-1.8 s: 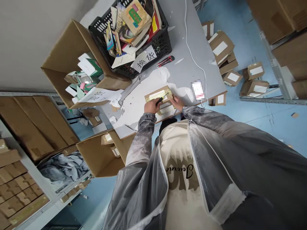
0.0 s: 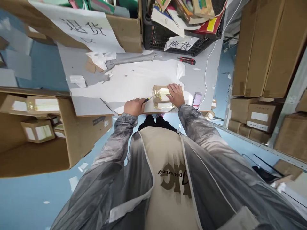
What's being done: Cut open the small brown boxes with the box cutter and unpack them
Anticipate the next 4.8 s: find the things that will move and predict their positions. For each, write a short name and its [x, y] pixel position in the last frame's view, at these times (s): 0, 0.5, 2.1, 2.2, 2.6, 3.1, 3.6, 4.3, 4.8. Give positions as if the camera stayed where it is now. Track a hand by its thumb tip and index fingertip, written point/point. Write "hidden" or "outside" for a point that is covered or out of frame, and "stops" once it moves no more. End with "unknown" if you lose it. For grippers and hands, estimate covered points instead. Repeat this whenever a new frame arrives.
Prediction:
small brown cardboard box: [165, 98] [165, 97] [168, 95] [165, 94] [161, 95] [159, 95] [161, 97] [162, 98] [163, 99]
yellow and black box cutter: [147, 100] [150, 95] [148, 102] [149, 103] [148, 102] [147, 106] [148, 107] [150, 104] [149, 103]
left hand: [147, 103]/[145, 102] [149, 97]/[147, 94] [147, 103]/[146, 99] [147, 104]/[147, 100] [146, 105]/[145, 101] [145, 108]/[144, 103] [147, 111]/[146, 104] [148, 108]/[147, 102] [147, 108]/[147, 102]
right hand: [165, 95]/[166, 86] [167, 92]/[167, 85] [186, 95]/[178, 97] [183, 99]/[177, 99] [168, 100]/[161, 88] [163, 98]/[159, 86] [164, 97]/[162, 86] [161, 92]/[162, 87] [163, 88]/[164, 89]

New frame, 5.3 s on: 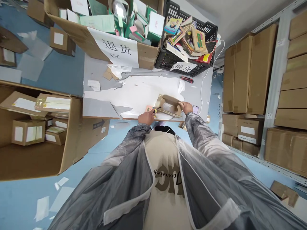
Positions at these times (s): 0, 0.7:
yellow and black box cutter: [154, 112] [137, 105]
left hand: [153, 114]/[153, 109] [137, 112]/[135, 102]

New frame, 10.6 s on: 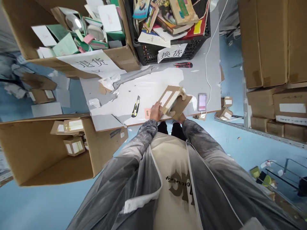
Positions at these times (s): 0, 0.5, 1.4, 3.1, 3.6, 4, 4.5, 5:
small brown cardboard box: [175, 103] [174, 103] [148, 87] stops
small pink book: [150, 113] [154, 114] [147, 141] [127, 204] [141, 199] [182, 177] [173, 114] hidden
left hand: [163, 113]/[162, 102] [153, 117]/[151, 109] [146, 141]/[142, 143] [123, 182]/[142, 164] [148, 172]/[159, 168] [172, 165]/[175, 157] [165, 107]/[165, 107] [154, 109]/[152, 111]
right hand: [174, 107]/[175, 107] [182, 114]/[179, 114] [172, 109]/[169, 107] [127, 205]/[141, 167] [144, 200]/[149, 172] [183, 166]/[177, 154] [186, 149]/[179, 137] [182, 130]/[176, 128]

